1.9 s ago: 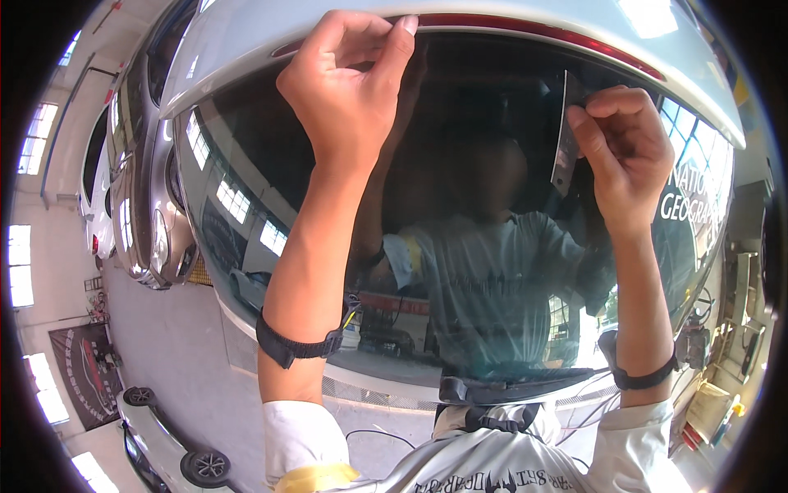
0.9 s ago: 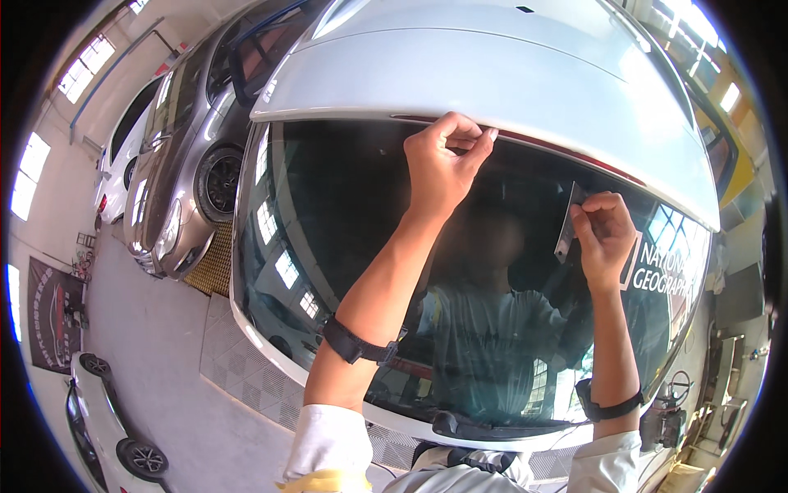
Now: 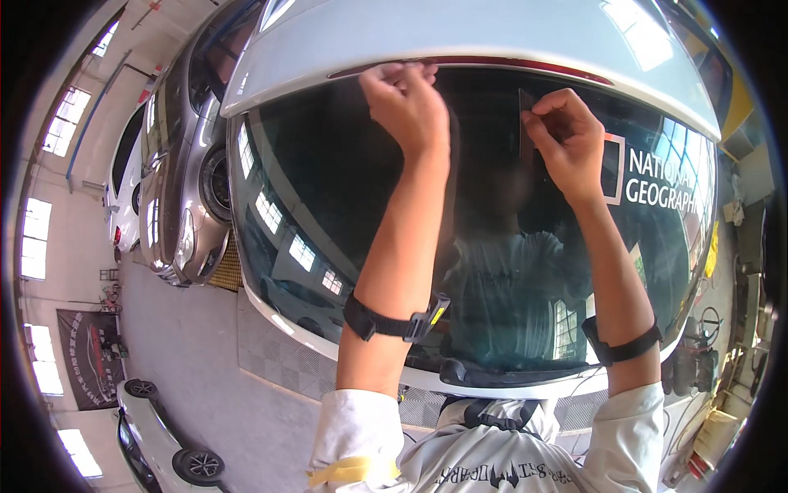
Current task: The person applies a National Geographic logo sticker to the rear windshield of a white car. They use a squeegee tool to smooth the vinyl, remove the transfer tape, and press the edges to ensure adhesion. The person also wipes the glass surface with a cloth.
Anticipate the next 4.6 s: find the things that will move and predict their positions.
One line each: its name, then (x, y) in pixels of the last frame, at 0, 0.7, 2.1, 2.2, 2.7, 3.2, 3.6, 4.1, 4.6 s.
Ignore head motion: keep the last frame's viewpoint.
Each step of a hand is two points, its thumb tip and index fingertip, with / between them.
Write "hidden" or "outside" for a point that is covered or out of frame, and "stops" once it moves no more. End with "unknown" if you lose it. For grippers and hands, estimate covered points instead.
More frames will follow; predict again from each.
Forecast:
thin metal scraper blade: (526, 126) (524, 132) (614, 373) (628, 382) (613, 400) (628, 416) (641, 409) (637, 400) (652, 395)
left hand: (411, 61)/(398, 64) (420, 63)/(407, 67) (619, 308)/(648, 264) (608, 341)/(645, 315) (663, 271)/(680, 220) (621, 153)/(589, 89) (652, 249)/(674, 212) (623, 133)/(575, 60) (665, 204)/(679, 167)
right hand: (527, 115)/(539, 115) (526, 116)/(538, 117) (621, 369)/(628, 367) (636, 377)/(642, 374) (625, 393)/(628, 387) (637, 409)/(642, 401) (650, 402)/(654, 391) (643, 394)/(646, 385) (652, 400)/(654, 389)

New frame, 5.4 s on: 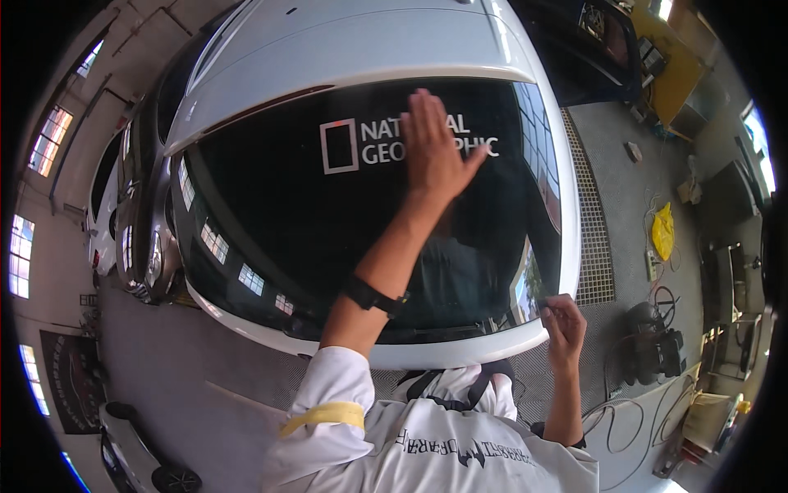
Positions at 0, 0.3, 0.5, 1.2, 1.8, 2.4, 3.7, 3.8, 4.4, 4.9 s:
thin metal scraper blade: (545, 308) (573, 296) (590, 304) (539, 170) (478, 93) (442, 93) (536, 251) (548, 268) (603, 262) (609, 259)
left hand: (482, 149)/(434, 102) (424, 145)/(380, 105) (381, 120)/(322, 104) (392, 136)/(384, 92) (388, 138)/(380, 97) (392, 136)/(382, 95) (497, 155)/(476, 96) (509, 160)/(498, 101) (542, 156)/(539, 111) (518, 153)/(521, 106)
right hand: (542, 313)/(543, 306) (573, 294)/(575, 284) (595, 301)/(595, 292) (537, 168)/(534, 159) (480, 101)/(470, 89) (451, 109)/(437, 91) (531, 249)/(531, 236) (542, 265)/(546, 253) (597, 264)/(601, 253) (604, 258)/(607, 249)

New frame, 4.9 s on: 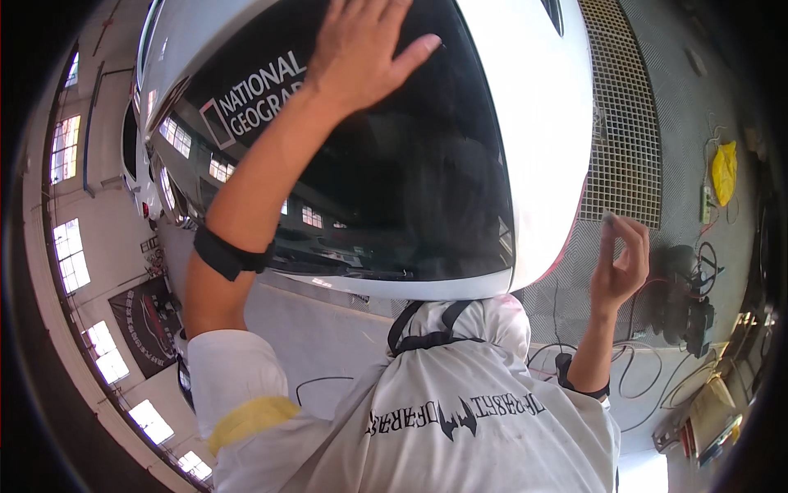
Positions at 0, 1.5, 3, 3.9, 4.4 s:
thin metal scraper blade: (611, 229) (463, 55) (454, 46) (617, 194) (618, 257)
left hand: (439, 58)/outside (412, 57)/(426, 10) (402, 59)/(408, 29) (466, 162)/(500, 112) (478, 241)/(516, 193)
right hand: (606, 225)/(610, 214) (463, 78)/(458, 52) (460, 80)/(453, 56) (616, 189)/(619, 179) (621, 253)/(628, 244)

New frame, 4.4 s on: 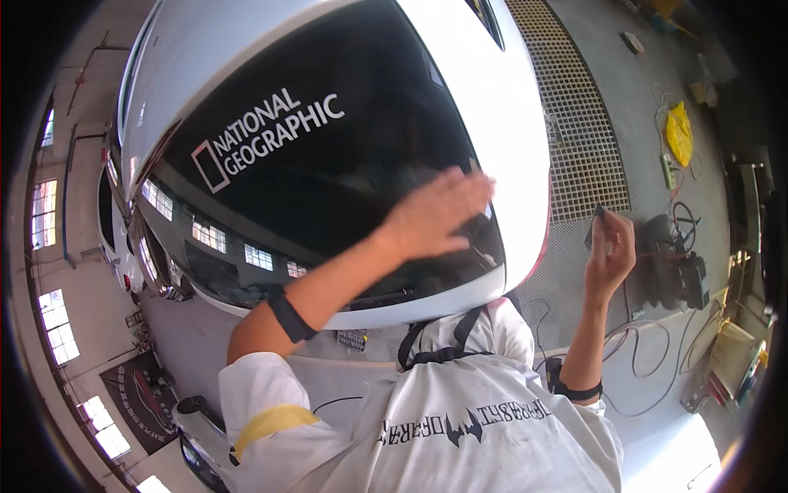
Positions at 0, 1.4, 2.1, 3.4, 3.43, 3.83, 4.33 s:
thin metal scraper blade: (596, 224) (510, 336) (480, 325) (433, 301) (432, 300) (420, 331) (435, 329)
black rear wiper arm: (351, 299) (357, 293) (350, 284) (295, 375) (296, 375) (287, 380) (287, 380)
left hand: (466, 245)/(491, 192) (357, 296)/(352, 289) (452, 333)/(460, 307) (306, 355)/(293, 355) (305, 353)/(292, 352) (303, 334)/(285, 330) (362, 318)/(328, 294)
right hand: (598, 221)/(602, 210) (517, 333)/(523, 324) (486, 325)/(490, 319) (436, 298)/(438, 292) (434, 298)/(437, 292) (421, 320)/(426, 310) (439, 321)/(439, 311)

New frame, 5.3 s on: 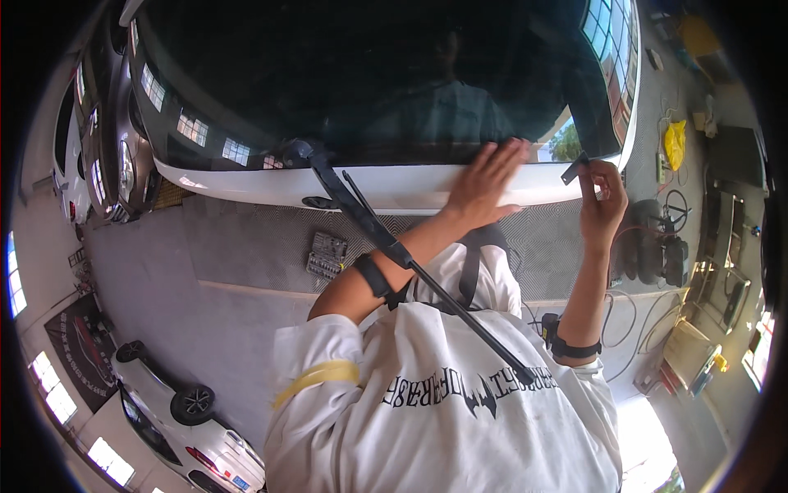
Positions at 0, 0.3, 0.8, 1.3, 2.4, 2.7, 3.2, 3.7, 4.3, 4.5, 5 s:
thin metal scraper blade: (575, 170) (612, 197) (618, 204) (580, 177) (584, 191) (605, 209) (602, 199) (579, 169) (589, 97) (585, 88) (558, 247)
black rear wiper arm: (392, 246) (392, 246) (392, 246) (392, 246) (424, 197) (430, 159) (399, 165) stops
left hand: (518, 212)/(523, 156) (493, 178)/(494, 128) (513, 191)/(523, 142) (437, 183)/(390, 140) (391, 202)/(398, 181) (415, 174)/(421, 154) (407, 171)/(411, 130) (280, 138)/(218, 123) (246, 94)/(216, 119) (402, 36)/outside (182, 69)/(160, 79)
right hand: (583, 168)/(587, 167) (620, 198)/(624, 195) (629, 207)/(633, 203) (590, 176)/(594, 172) (593, 192)/(597, 191) (613, 209)/(617, 206) (611, 200)/(615, 197) (591, 166)/(594, 162) (588, 91)/(589, 86) (601, 92)/(603, 88) (560, 250)/(569, 249)

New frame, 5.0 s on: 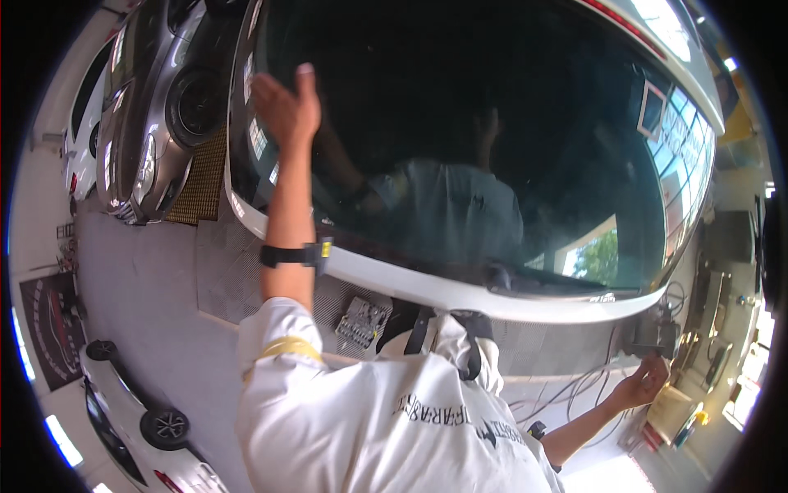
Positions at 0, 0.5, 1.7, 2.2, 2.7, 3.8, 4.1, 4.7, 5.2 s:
thin metal scraper blade: (648, 354) (644, 301) (423, 127) (392, 161) (417, 153) (478, 195) (458, 217) (486, 227) (482, 207)
left hand: (325, 70)/(273, 67) (420, 172)/(383, 119) (342, 129)/(339, 77) (345, 129)/(343, 77) (347, 128)/(345, 76) (368, 196)/(376, 133) (366, 55)/(333, 2) (359, 9)/outside (336, 31)/outside
right hand: (649, 356)/(654, 354) (647, 308)/(655, 304) (425, 141)/(422, 129) (402, 179)/(395, 159) (417, 169)/(412, 160) (475, 200)/(478, 193) (465, 206)/(468, 202) (503, 218)/(502, 216) (497, 195)/(499, 190)

